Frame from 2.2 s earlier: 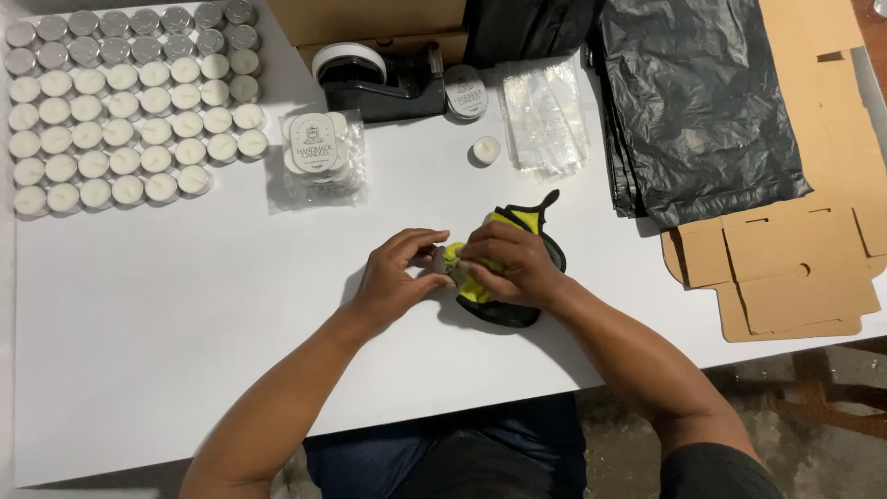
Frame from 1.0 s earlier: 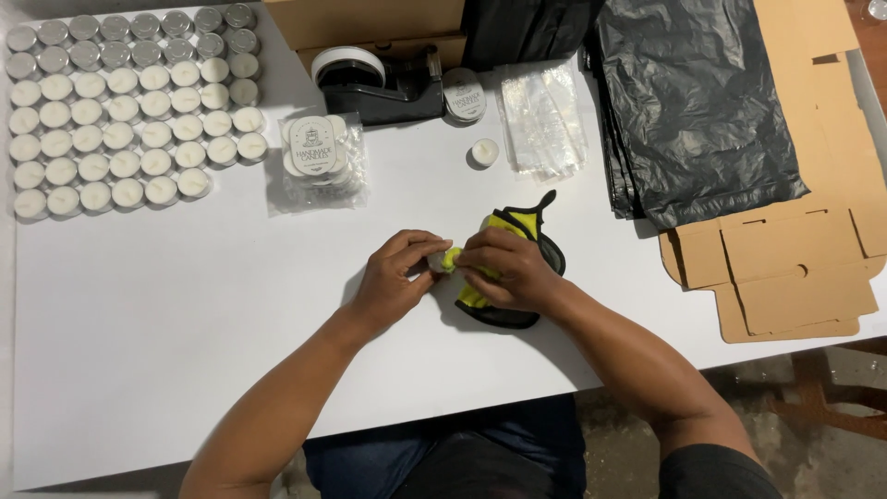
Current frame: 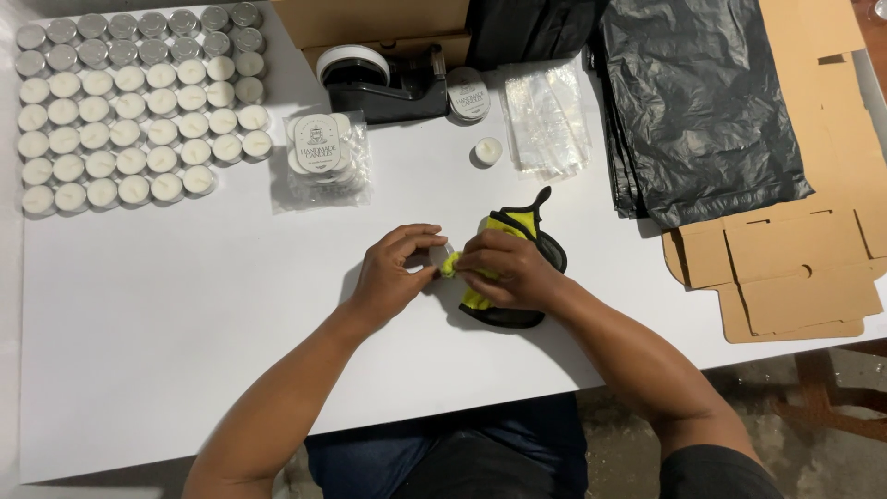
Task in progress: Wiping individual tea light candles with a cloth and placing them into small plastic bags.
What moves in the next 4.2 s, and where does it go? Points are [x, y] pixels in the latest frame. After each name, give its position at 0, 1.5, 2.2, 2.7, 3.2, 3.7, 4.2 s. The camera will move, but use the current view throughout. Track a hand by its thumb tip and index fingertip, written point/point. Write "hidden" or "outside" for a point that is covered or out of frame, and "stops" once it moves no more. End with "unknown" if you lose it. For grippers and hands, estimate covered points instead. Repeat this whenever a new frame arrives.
left hand: [434, 268]/[444, 240] [437, 269]/[445, 241] [441, 267]/[442, 238] [441, 274]/[450, 242] [446, 276]/[444, 246] stops
right hand: [460, 270]/[457, 266] [462, 256]/[458, 251] [461, 263]/[458, 261] [459, 269]/[458, 265] [463, 258]/[458, 254] [466, 254]/[461, 249] [464, 264]/[461, 262]

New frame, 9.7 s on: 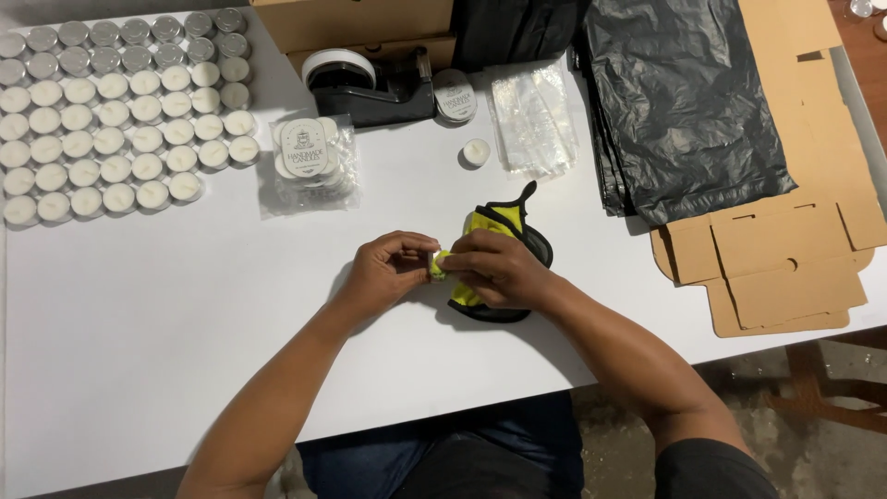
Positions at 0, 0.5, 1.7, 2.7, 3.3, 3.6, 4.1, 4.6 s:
right hand: [455, 268]/[441, 265] [459, 263]/[444, 259] [459, 255]/[444, 252] [454, 264]/[439, 266] [457, 257]/[444, 261] [466, 244]/[448, 247] [458, 247]/[450, 239] [455, 264]/[450, 262]

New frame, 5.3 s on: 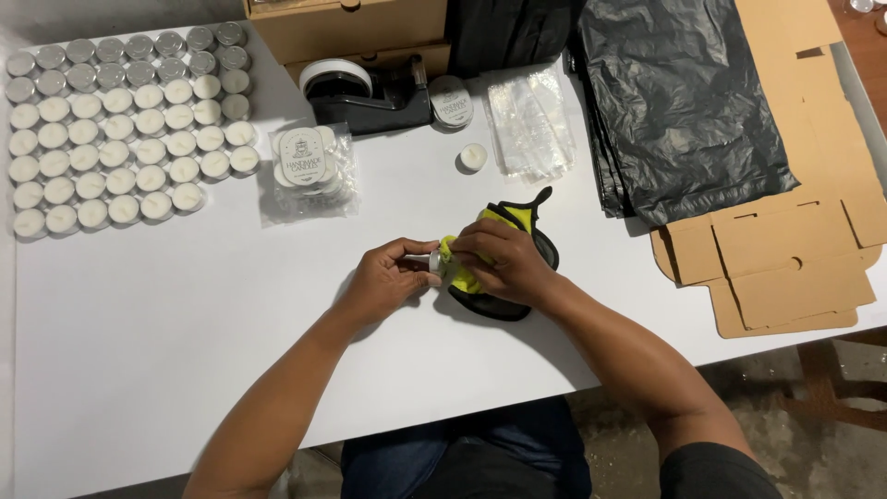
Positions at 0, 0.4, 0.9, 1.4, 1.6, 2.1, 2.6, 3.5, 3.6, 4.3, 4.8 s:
yellow and black cloth: [502, 259] [497, 269] [498, 265] [500, 263] [497, 268] [496, 268] [498, 261] [501, 260] [505, 265] [541, 241] [539, 238]
tea light candle: [437, 262] [435, 267] [436, 265] [434, 263] [433, 262] [432, 261] [432, 267] [437, 267] [435, 264] [443, 165] [446, 162]
left hand: [438, 287]/[435, 258] [438, 283]/[438, 255] [438, 288]/[439, 251] [440, 288]/[437, 250] [434, 275]/[439, 248] [435, 279]/[431, 247] [446, 285]/[437, 246] [444, 293]/[438, 260] [442, 283]/[437, 250] [445, 181]/[430, 144] [402, 244]/[394, 237]
right hand: [459, 253]/[451, 251] [453, 273]/[444, 274] [458, 267]/[447, 267] [459, 257]/[449, 257] [453, 276]/[443, 278] [453, 275]/[443, 276] [457, 258]/[447, 256] [456, 258]/[448, 256] [456, 268]/[451, 264] [499, 210]/[494, 205] [498, 208]/[494, 204]

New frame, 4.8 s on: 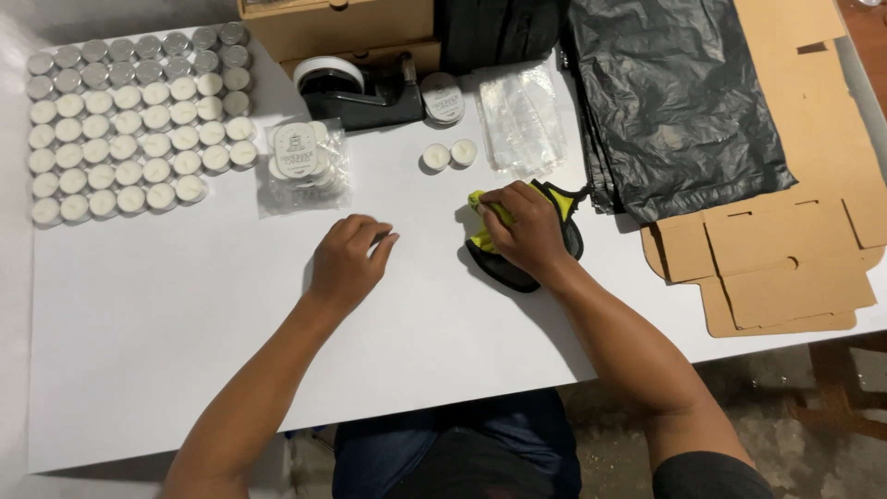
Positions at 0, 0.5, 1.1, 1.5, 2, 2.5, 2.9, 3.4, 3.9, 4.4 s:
yellow and black cloth: [525, 234] [524, 235] [526, 238] [516, 244] [492, 246] stops
tea light candle: [190, 189] [190, 190] [295, 239] [399, 232] [427, 223] [426, 229] [427, 230] [428, 236] stops
left hand: [392, 238]/[384, 231] [228, 206]/[197, 194] [310, 245]/[295, 241] [408, 250]/[406, 223] [429, 235]/[431, 214] [428, 241]/[432, 219] [431, 249]/[435, 223] stops
right hand: [486, 204]/[481, 199] [486, 205]/[478, 201] [482, 235]/[480, 215] [469, 226]/[460, 218] [447, 232]/[438, 220] [450, 234]/[439, 224] [449, 229]/[437, 222] [446, 244]/[437, 239] [450, 233]/[440, 226] [444, 250]/[439, 244]

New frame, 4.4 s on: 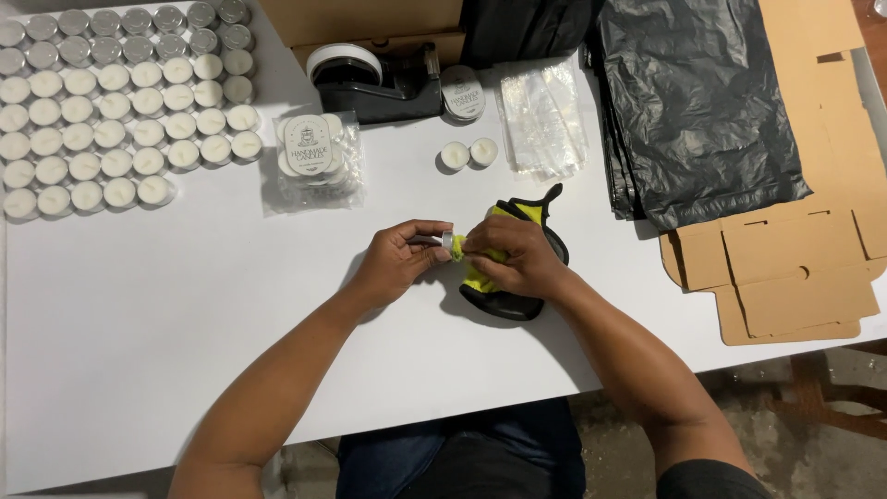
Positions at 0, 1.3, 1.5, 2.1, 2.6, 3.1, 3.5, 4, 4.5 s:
left hand: [447, 255]/[448, 228] [445, 260]/[447, 230] [450, 266]/[448, 231] [453, 272]/[451, 234] [455, 276]/[454, 242] [453, 272]/[453, 237] [459, 274]/[459, 242] [454, 265]/[452, 237] [456, 269]/[447, 231]

